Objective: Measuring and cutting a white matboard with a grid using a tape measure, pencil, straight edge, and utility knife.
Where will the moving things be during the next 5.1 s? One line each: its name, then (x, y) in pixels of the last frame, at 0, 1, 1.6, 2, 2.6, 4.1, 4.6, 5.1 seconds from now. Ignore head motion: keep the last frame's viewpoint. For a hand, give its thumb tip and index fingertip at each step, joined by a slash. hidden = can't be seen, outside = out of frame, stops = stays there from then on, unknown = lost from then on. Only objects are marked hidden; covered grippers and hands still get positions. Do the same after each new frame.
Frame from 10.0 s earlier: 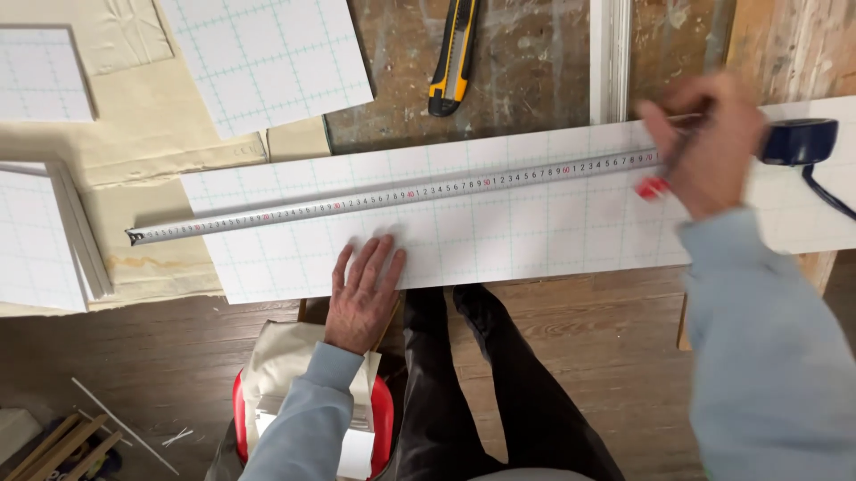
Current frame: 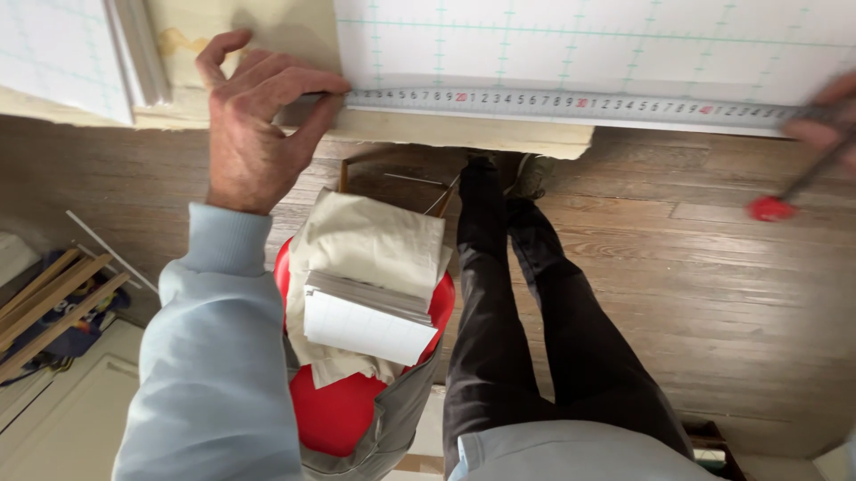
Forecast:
tape measure with blue case: (562, 103) (413, 105) (391, 108) (391, 106) (620, 124) hidden hidden (542, 106)
black pencil with red topper: (811, 174) (487, 120) (462, 135) (457, 131) (473, 131) hidden hidden (745, 152)
left hand: (334, 99)/(338, 100) (336, 103)/(337, 97) (319, 114)/(316, 95) (327, 112)/(322, 95) (349, 116)/(353, 110) unknown
right hand: (778, 130)/(809, 137) (478, 123)/(503, 121) (452, 129)/(468, 125) (454, 128)/(468, 122) (451, 120)/(482, 113) unknown

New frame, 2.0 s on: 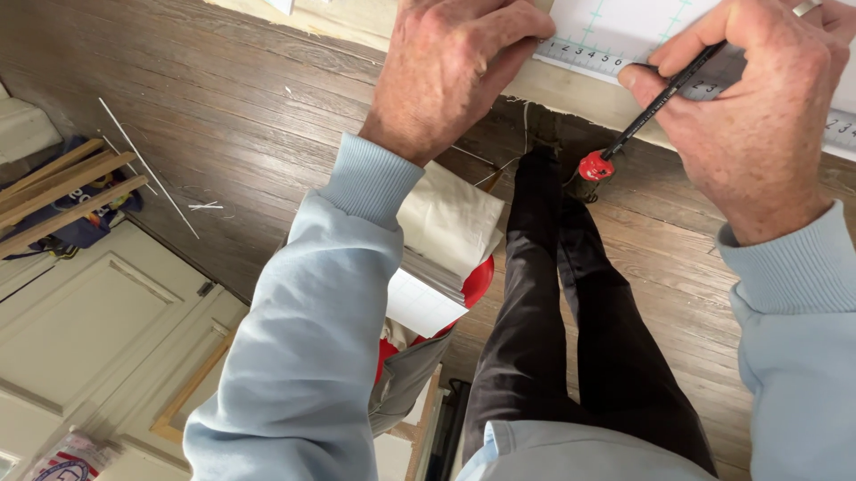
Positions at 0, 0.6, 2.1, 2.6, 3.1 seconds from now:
tape measure with blue case: (599, 59) outside hidden hidden (751, 100)
black pencil with red topper: (655, 107) (679, 111) hidden hidden outside
left hand: (526, 48)/(537, 26) (544, 59)/(556, 53) unknown
right hand: (650, 102)/(678, 98) (653, 92)/(707, 92) unknown

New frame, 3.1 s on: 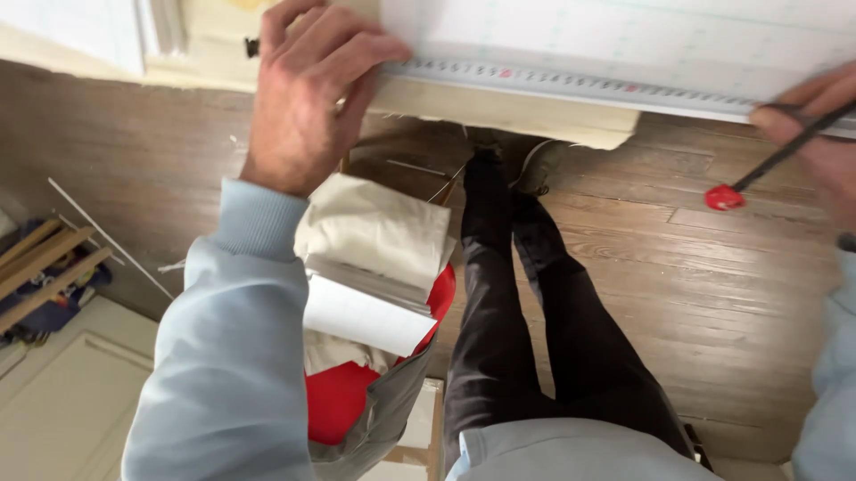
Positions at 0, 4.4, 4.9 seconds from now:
tape measure with blue case: (588, 84) (552, 98) (562, 99)
left hand: (379, 73)/(396, 63) (428, 85)/(427, 64) (420, 83)/(424, 69)

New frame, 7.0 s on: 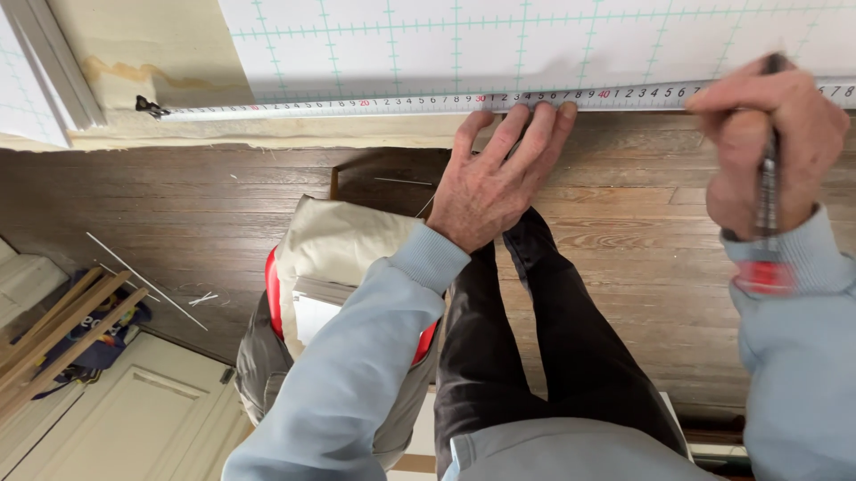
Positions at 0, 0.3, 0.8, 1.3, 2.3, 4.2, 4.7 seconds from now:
tape measure with blue case: (535, 96) (542, 97) (536, 95) (537, 96) (535, 97) (639, 92) outside
black pencil with red topper: (768, 187) (714, 193) (705, 165) (706, 157) (707, 156) hidden hidden
left hand: (538, 155)/(565, 104) (538, 151)/(568, 107) (537, 151)/(566, 104) (538, 153)/(567, 107) (538, 150)/(567, 108) (537, 139)/(568, 96) outside
right hand: (717, 113)/(721, 119) (646, 137)/(662, 119) (630, 130)/(639, 126) stops

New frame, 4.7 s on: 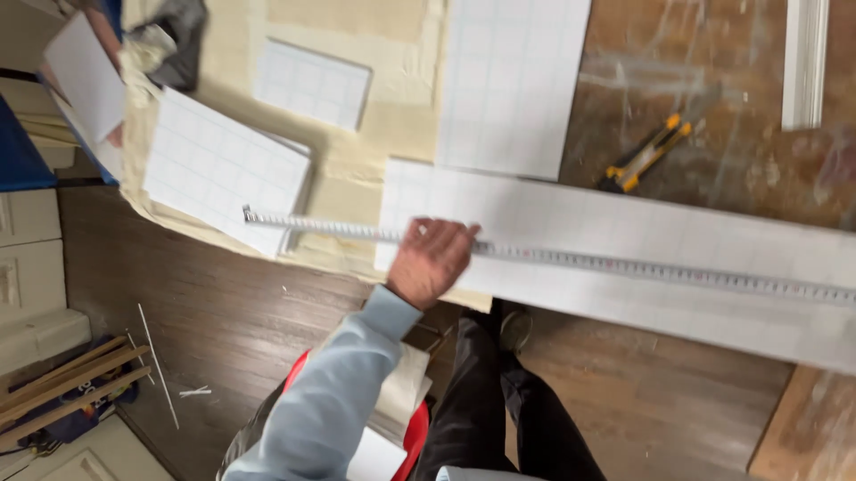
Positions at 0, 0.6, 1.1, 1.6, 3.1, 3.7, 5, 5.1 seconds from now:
tape measure with blue case: (562, 259) (458, 13) outside outside outside outside hidden hidden
black pencil with red topper: hidden (691, 34) (674, 25) (780, 299) outside outside outside outside
long white gridded matboard strip: (655, 254) (655, 254) (655, 254) (641, 293) outside (788, 311) (772, 317) (769, 315)
left hand: (460, 248)/(471, 223) (347, 106)/(324, 54) (439, 217)/(428, 182) (557, 348)/(563, 345) outside (811, 271)/(775, 245) (755, 268)/(725, 239) (752, 264)/(732, 234)

